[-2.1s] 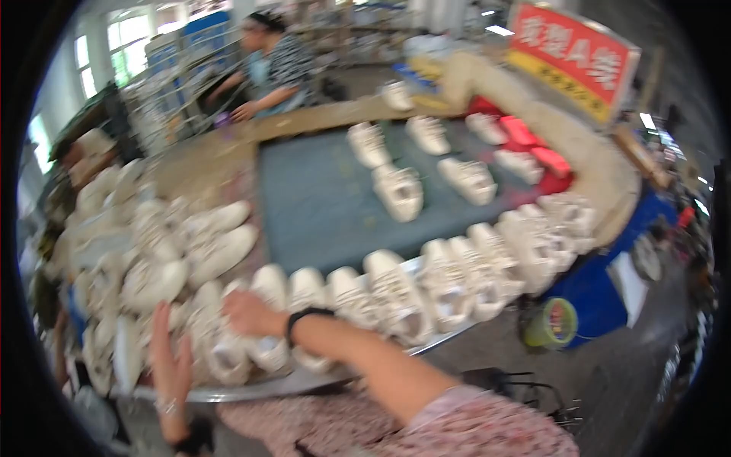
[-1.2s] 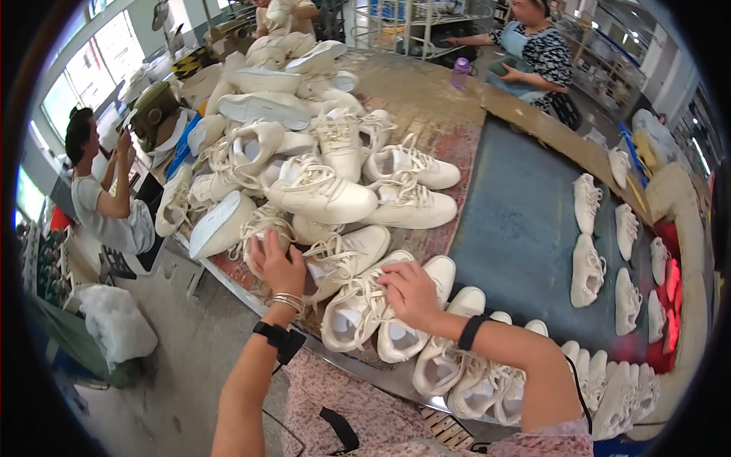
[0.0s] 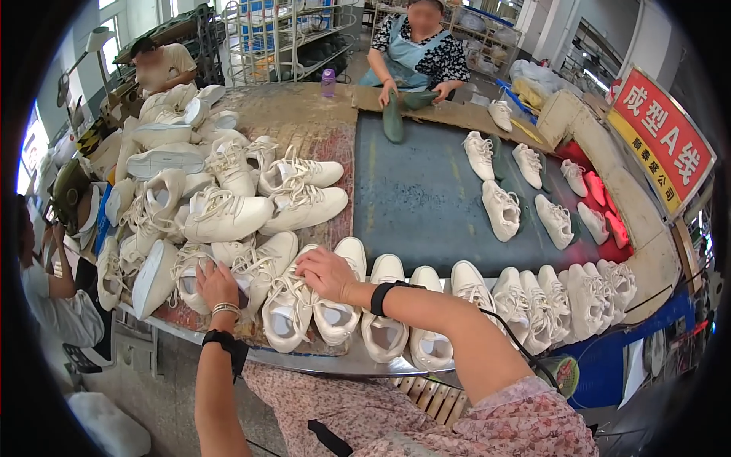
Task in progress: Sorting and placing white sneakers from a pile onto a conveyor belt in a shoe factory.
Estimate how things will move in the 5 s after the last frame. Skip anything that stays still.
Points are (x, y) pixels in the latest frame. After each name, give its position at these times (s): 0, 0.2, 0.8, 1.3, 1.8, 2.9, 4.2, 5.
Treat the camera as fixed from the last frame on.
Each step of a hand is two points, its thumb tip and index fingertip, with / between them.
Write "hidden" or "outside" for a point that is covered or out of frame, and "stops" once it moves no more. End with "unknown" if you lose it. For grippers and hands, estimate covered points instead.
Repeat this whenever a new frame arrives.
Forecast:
white lace-up sneaker: (302, 175) (302, 175) (302, 175) (302, 175) (302, 175) (291, 186) (421, 206) (428, 209)
white lace-up sneaker: (304, 208) (304, 208) (304, 208) (304, 208) (304, 208) (304, 208) (304, 208) (350, 158)
left hand: (221, 265)/(218, 268) (219, 267)/(217, 271) (223, 273)/(221, 275) (212, 261)/(206, 260) (224, 271)/(223, 276) (226, 282)/(228, 288) (217, 283)/(217, 287) (218, 288)/(223, 295)
right hand: (307, 274)/(305, 275) (307, 275)/(304, 276) (306, 277)/(305, 275) (297, 275)/(300, 275) (308, 276)/(307, 276) (325, 196)/(313, 168) (441, 183)/(424, 178) (370, 176)/(376, 152)

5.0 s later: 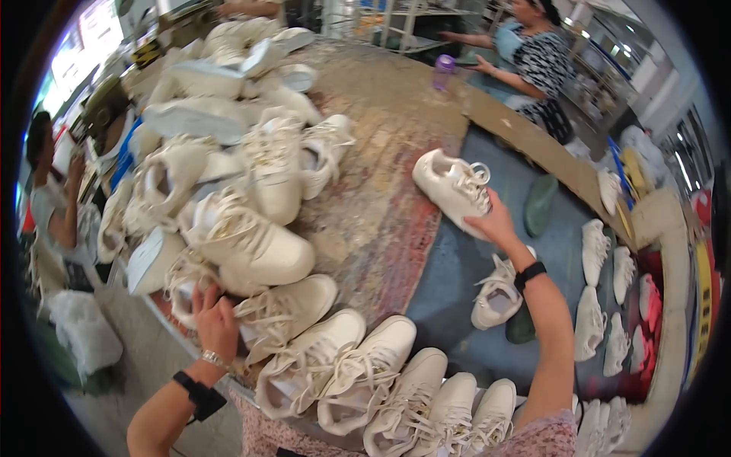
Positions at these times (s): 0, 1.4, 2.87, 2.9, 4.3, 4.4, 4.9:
white lace-up sneaker: (453, 191) (562, 234) stops
left hand: (224, 303)/(229, 306) (259, 291)/(256, 292) (249, 281)/(245, 277) stops
right hand: (466, 219)/(483, 188) (325, 317)/(312, 300) (312, 311)/(312, 287) stops

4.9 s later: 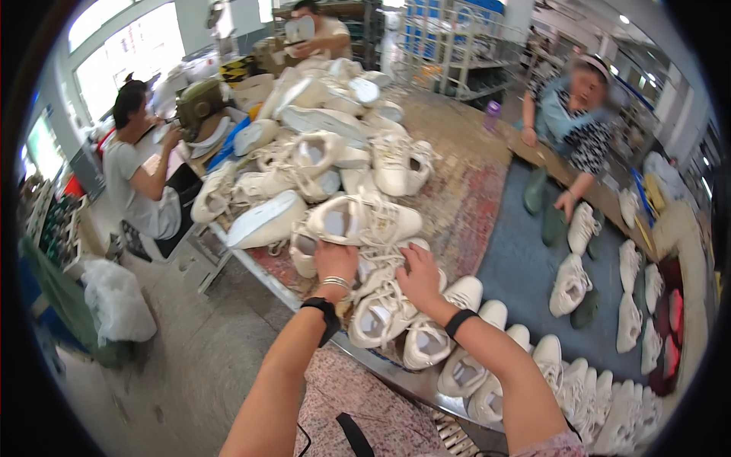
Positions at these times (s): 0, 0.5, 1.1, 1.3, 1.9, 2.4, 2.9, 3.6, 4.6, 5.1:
white lace-up sneaker: (419, 166) (419, 166) (419, 166) (419, 166) (440, 173) (516, 221) (517, 210) (530, 193) (543, 198) (543, 198)
white lace-up sneaker: (326, 123) (326, 123) (326, 123) (326, 123) (326, 123) (326, 123) (326, 123) (326, 123) (446, 138) (528, 251)
left hand: (351, 244)/(343, 244) (345, 244)/(337, 241) (354, 245)/(346, 249) (349, 252)/(343, 258) (349, 262)/(344, 259) (344, 252)/(339, 254) (340, 262)/(337, 260) (347, 266)/(344, 263) (343, 252)/(340, 250) (341, 248)/(335, 246)
right hand: (404, 269)/(407, 251) (398, 269)/(402, 252) (407, 271)/(406, 251) (428, 233)/(426, 230) (452, 185)/(449, 190) (544, 222)/(539, 219) (501, 242)/(507, 221) (502, 177)/(504, 166) (461, 159)/(479, 142) (510, 276)/(521, 268)

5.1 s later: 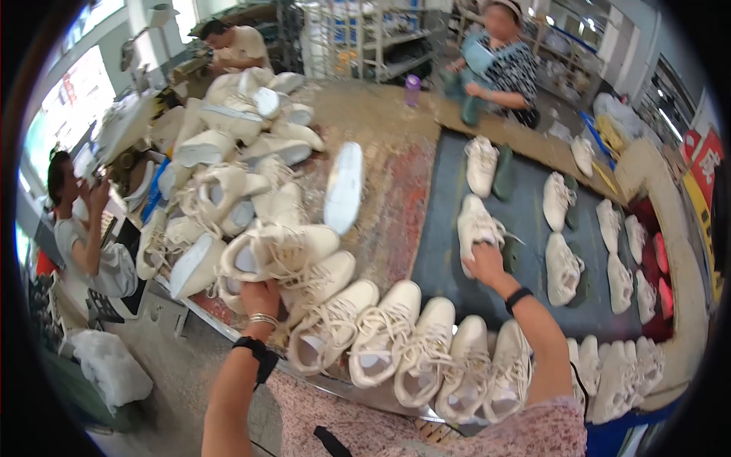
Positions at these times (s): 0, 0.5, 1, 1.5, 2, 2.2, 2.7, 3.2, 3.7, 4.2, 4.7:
white lace-up sneaker: (479, 232) (483, 257) stops
left hand: (270, 276)/(266, 274) (285, 267)/(282, 266) (288, 305)/(277, 288) (265, 302)/(244, 286) (265, 277)/(240, 264) (264, 281)/(240, 268) (267, 281)/(245, 269) (271, 282)/(249, 262) (271, 285)/(249, 267) stops
right hand: (464, 261)/(475, 250) (352, 317)/(338, 298) (329, 305)/(319, 293) (335, 309)/(327, 297) (331, 310)/(324, 298) (330, 313)/(325, 301) (330, 314)/(327, 301) (330, 312)/(326, 301) (330, 314)/(326, 302) (332, 312)/(327, 301) (335, 312)/(328, 300)

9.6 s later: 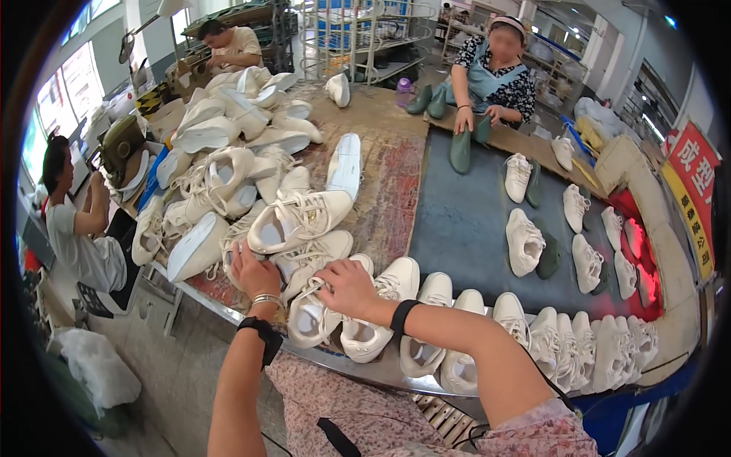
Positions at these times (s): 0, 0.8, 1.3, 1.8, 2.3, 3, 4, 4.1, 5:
white lace-up sneaker: (344, 166) (344, 166) (344, 166) (344, 166) (344, 166) (387, 162) (437, 187) (437, 185) (463, 154)
left hand: (260, 263)/(245, 242) (259, 264)/(243, 243) (260, 262)/(243, 242) (261, 265)/(245, 244) (259, 272)/(242, 247) (257, 272)/(242, 247) (254, 274)/(237, 249) (255, 273)/(239, 248) (258, 280)/(244, 253)
right hand: (324, 289)/(320, 277) (322, 289)/(319, 277) (323, 289)/(320, 277) (325, 291)/(319, 278) (332, 266)/(326, 263) (413, 140)/(417, 135) (431, 194)/(446, 172) (436, 192)/(449, 169) (325, 152)/(324, 124)

